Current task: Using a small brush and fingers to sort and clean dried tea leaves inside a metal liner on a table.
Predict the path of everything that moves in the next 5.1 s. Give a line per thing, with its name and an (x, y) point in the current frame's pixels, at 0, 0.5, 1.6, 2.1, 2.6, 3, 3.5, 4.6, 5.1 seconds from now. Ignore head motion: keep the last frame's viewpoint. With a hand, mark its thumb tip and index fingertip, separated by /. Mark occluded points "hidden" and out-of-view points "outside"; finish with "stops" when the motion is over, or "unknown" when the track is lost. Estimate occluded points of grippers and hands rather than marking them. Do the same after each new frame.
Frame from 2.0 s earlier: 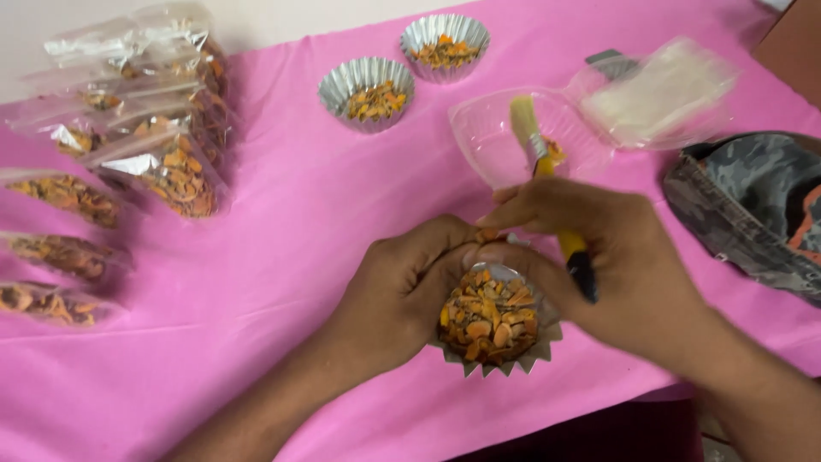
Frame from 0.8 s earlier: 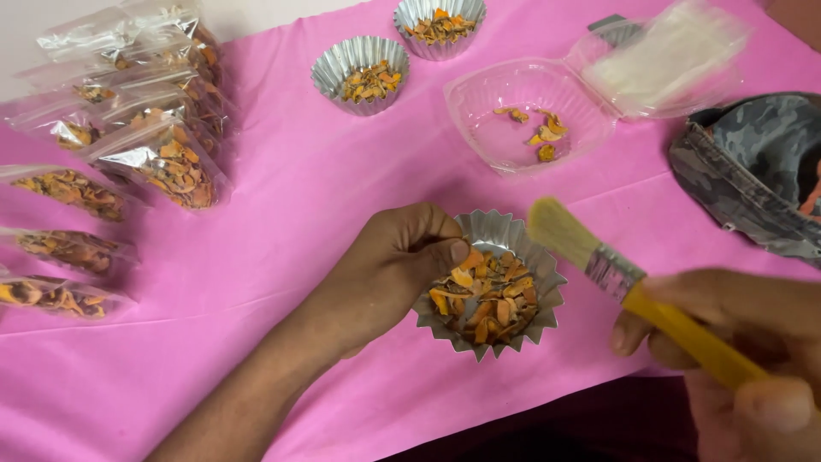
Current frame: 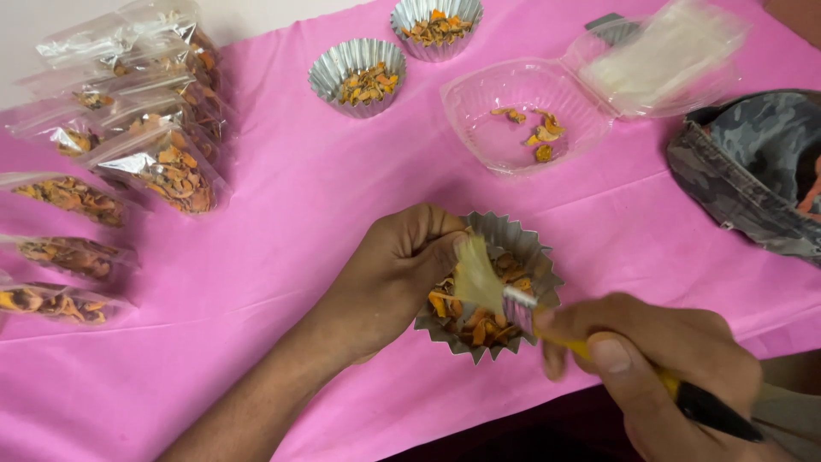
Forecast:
yellow-handled brush: (597, 353) (544, 258) (623, 306) (637, 312) (541, 225) (597, 96) (498, 234) (643, 307) (568, 256)
dried orange leaf piece: (478, 258) (493, 266) (479, 240) (476, 232) (495, 231) hidden hidden hidden hidden
narrow dried orange leaf piece: hidden hidden hidden hidden hidden hidden hidden (478, 233) (508, 263)
left hand: (467, 236)/(463, 262) (484, 260)/(472, 278) (467, 240)/(448, 269) (469, 229)/(451, 263) (480, 236)/(478, 263) (461, 251)/(464, 260) (459, 254)/(466, 266) (462, 232)/(451, 262) (492, 263)/(512, 276)
right hand: (630, 344)/(567, 326) (490, 286)/(488, 252) (637, 294)/(608, 252) (641, 320)/(616, 280) (521, 232)/(504, 209) (565, 124)/(558, 112) (532, 291)/(485, 280) (648, 305)/(597, 250) (533, 284)/(512, 238)

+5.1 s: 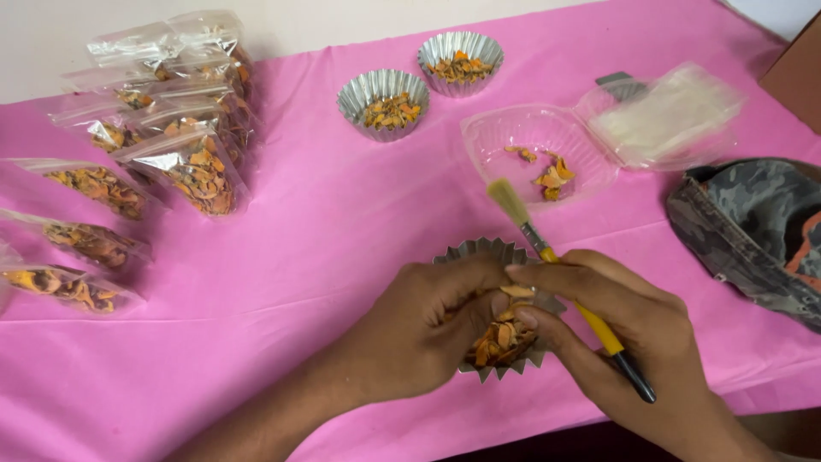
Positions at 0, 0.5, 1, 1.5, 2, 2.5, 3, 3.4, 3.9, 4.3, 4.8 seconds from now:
yellow-handled brush: (571, 290) (560, 293) (584, 346) (632, 328) (644, 229) (641, 114) (633, 151) (685, 310) (604, 373) (619, 369) (633, 360)
narrow dried orange leaf piece: (516, 291) (498, 280) (485, 258) (490, 242) (483, 233) hidden hidden hidden hidden hidden hidden
broad dried orange leaf piece: hidden hidden hidden hidden hidden hidden hidden (500, 282) (495, 259) (496, 254) (493, 260)
left hand: (502, 290)/(518, 304) (500, 279)/(502, 306) (474, 254)/(451, 286) (462, 252)/(446, 280) (455, 249)/(448, 273) (484, 301)/(482, 306) (482, 327)/(467, 350) (488, 283)/(479, 302) (483, 263)/(479, 281) stops
right hand: (537, 313)/(521, 268) (517, 312)/(521, 295) (611, 331)/(599, 293) (628, 325)/(609, 280) (604, 235)/(582, 232) (557, 165)/(560, 171) (572, 162)/(568, 162) (766, 323)/(670, 289) (621, 359)/(573, 314) (674, 376)/(607, 337) (649, 339)/(584, 323)

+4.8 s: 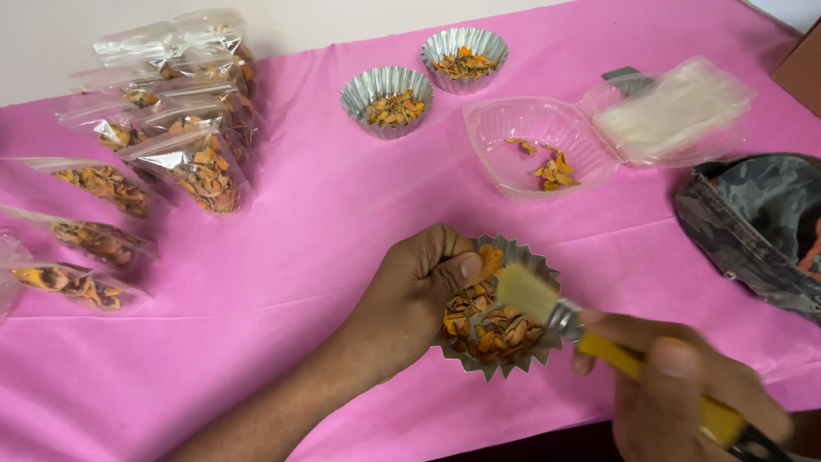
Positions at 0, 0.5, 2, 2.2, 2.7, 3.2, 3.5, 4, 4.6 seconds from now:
yellow-handled brush: (629, 363) (606, 287) (646, 325) (671, 280) (621, 147) (601, 229) (596, 261) (556, 277) (560, 288)
broad dried orange leaf piece: (489, 261) (506, 278) (489, 248) (494, 248) (550, 158) (520, 145) stops
left hand: (480, 259)/(473, 277) (481, 274)/(476, 291) (465, 240)/(451, 268) (464, 236)/(455, 264) (482, 283)/(468, 296) (451, 312)/(466, 327) (465, 321)/(471, 350) (456, 321)/(481, 322) (493, 280)/(516, 295)
right hand: (644, 343)/(580, 325) (600, 276)/(563, 249) (654, 291)/(640, 253) (619, 267)/(593, 244) (574, 172)/(559, 171) (576, 226)/(543, 220) (567, 258)/(540, 250) (525, 289)/(506, 275) (528, 293)/(526, 280)

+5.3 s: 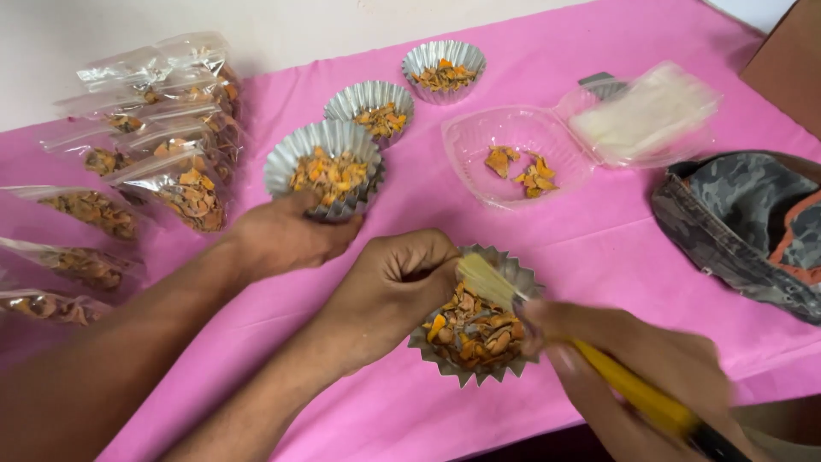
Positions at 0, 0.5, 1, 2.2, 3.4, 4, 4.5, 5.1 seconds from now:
yellow-handled brush: (590, 355) (561, 299) (646, 313) (549, 59) (606, 27) (495, 69) (537, 50) (540, 92)
small fluted metal cup: (371, 113) (371, 113) (371, 113) (371, 113) (371, 113) (371, 113) (380, 85) (401, 100)
small fluted metal cup: (443, 72) (443, 72) (443, 72) (443, 72) (443, 72) (450, 61) (486, 71) (487, 72)
small fluted metal cup: (322, 167) (322, 167) (322, 167) (300, 138) (570, 33) (579, 37) stops
fluted metal cup: (332, 184) (332, 184) (332, 184) (324, 150) (320, 147) (303, 147) stops
dried orange leaf piece: (462, 267) (494, 288) (497, 272) hidden hidden hidden hidden hidden
left hand: (464, 267)/(451, 294) (480, 283)/(482, 315) (476, 279)/(449, 314) (344, 182)/(328, 173) (388, 148)/(376, 132) (353, 163)/(347, 152) (394, 136)/(404, 119) (451, 225)/(436, 250)
right hand: (575, 345)/(550, 298) (514, 305)/(503, 283) (594, 305)/(569, 285) (540, 71)/(525, 79) (597, 57)/(571, 36) (482, 96)/(475, 88) (527, 81)/(515, 81) (561, 119)/(514, 125)

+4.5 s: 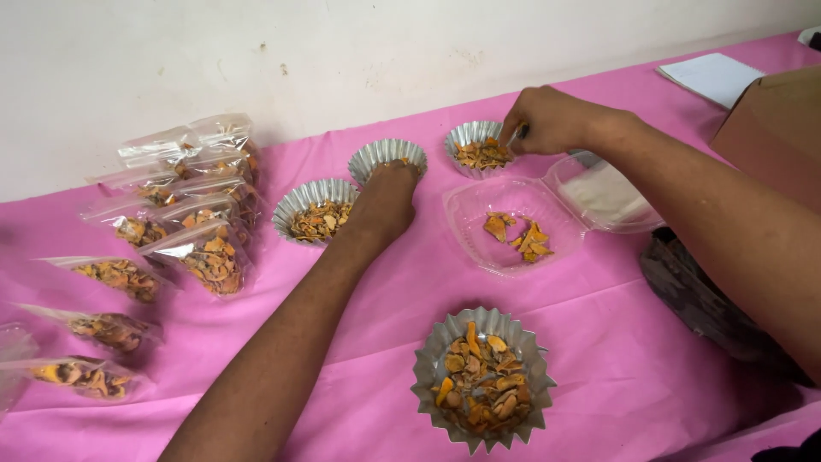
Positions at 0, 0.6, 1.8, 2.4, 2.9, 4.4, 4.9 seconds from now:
yellow-handled brush: (523, 128) (527, 181) (621, 367) (551, 376) (625, 408) (549, 350) (596, 423)
small fluted metal cup: (387, 164) (406, 176) stops
dried orange leaf piece: hidden hidden hidden (486, 354) (486, 340) (498, 345) (487, 306)
left hand: (398, 202)/(407, 186) (454, 290)/(441, 313) (464, 358)/(447, 368) (472, 357)/(470, 370) (472, 337)/(480, 351) (488, 334)/(501, 344) (474, 301)/(458, 334)
right hand: (517, 154)/(506, 153) (546, 203)/(506, 208) (672, 345)/(619, 341) (487, 369)/(489, 360) (673, 444)/(617, 363) (519, 367)/(513, 344) (542, 420)/(524, 393)

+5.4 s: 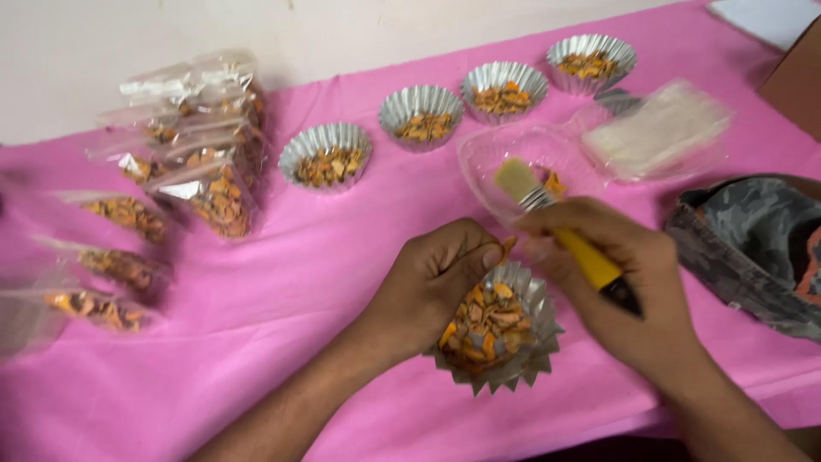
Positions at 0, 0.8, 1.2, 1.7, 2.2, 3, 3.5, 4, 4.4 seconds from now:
yellow-handled brush: (570, 240) (630, 137) (676, 334) (621, 385) (573, 309) (551, 325) (631, 354) (629, 336) (570, 250)
dried orange leaf piece: hidden hidden (498, 284) (492, 282) (509, 296) (507, 306) (503, 269) stops
left hand: (497, 250)/(479, 279) (493, 317)/(487, 337) (499, 281)/(492, 304) (488, 273)/(486, 297) (499, 288)/(501, 307) (507, 297)/(526, 296) (492, 278)/(478, 308) (483, 286)/(469, 302) (493, 288)/(482, 303)
right hand: (540, 240)/(524, 219) (600, 143)/(585, 144) (629, 328)/(675, 279) (563, 397)/(556, 383) (550, 303)/(528, 268) (515, 325)/(515, 311) (642, 338)/(663, 301) (602, 331)/(567, 333) (513, 262)/(517, 272)

